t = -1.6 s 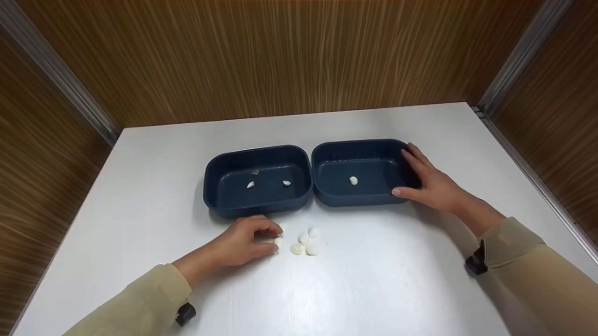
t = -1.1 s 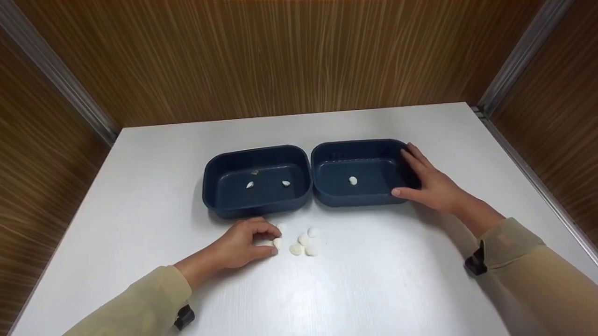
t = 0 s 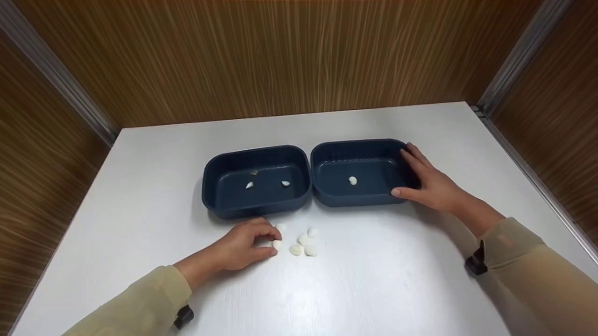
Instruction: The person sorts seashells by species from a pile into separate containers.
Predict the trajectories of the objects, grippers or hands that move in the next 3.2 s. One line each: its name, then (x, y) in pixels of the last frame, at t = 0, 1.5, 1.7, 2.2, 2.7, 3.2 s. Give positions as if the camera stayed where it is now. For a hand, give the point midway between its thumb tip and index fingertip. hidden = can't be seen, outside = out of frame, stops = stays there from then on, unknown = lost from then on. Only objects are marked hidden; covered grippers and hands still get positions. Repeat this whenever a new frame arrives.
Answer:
small white clam shell: (277, 245) (278, 240) (282, 235) (301, 194) (329, 166) (338, 158)
left hand: (284, 245) (285, 240) (288, 235) (308, 196) (336, 166) (345, 157)

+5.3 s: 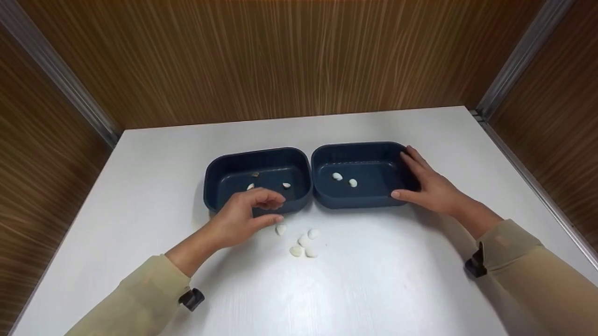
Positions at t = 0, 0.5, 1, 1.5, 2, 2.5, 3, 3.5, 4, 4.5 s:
small white clam shell: (281, 230) (281, 230) (281, 230) (281, 232) (281, 241) (280, 243) (280, 244) (280, 244) (279, 241) (290, 221)
left hand: (288, 209) (285, 226) (286, 231) (288, 232) (288, 239) (285, 240) (284, 242) (283, 242) (284, 240) (295, 221)

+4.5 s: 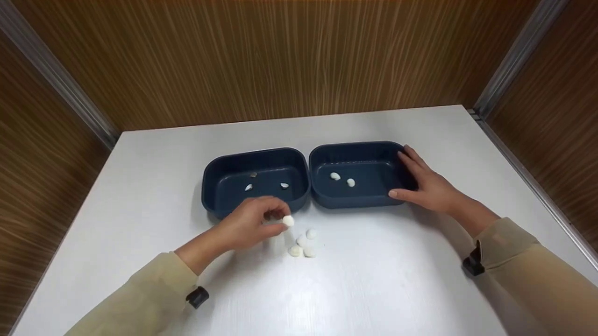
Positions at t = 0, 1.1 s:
small white clam shell: (288, 221) (336, 176)
left hand: (293, 221) (341, 175)

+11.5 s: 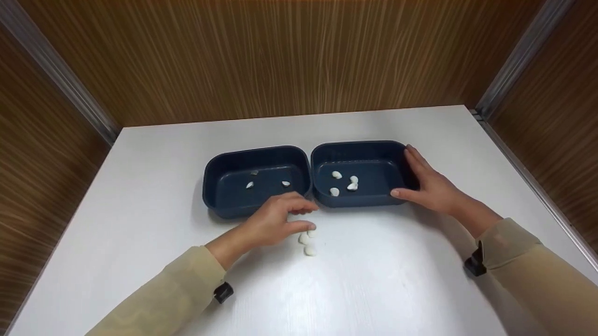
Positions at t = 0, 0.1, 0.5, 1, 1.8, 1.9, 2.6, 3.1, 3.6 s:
left hand: (321, 217) (317, 221) (310, 236) stops

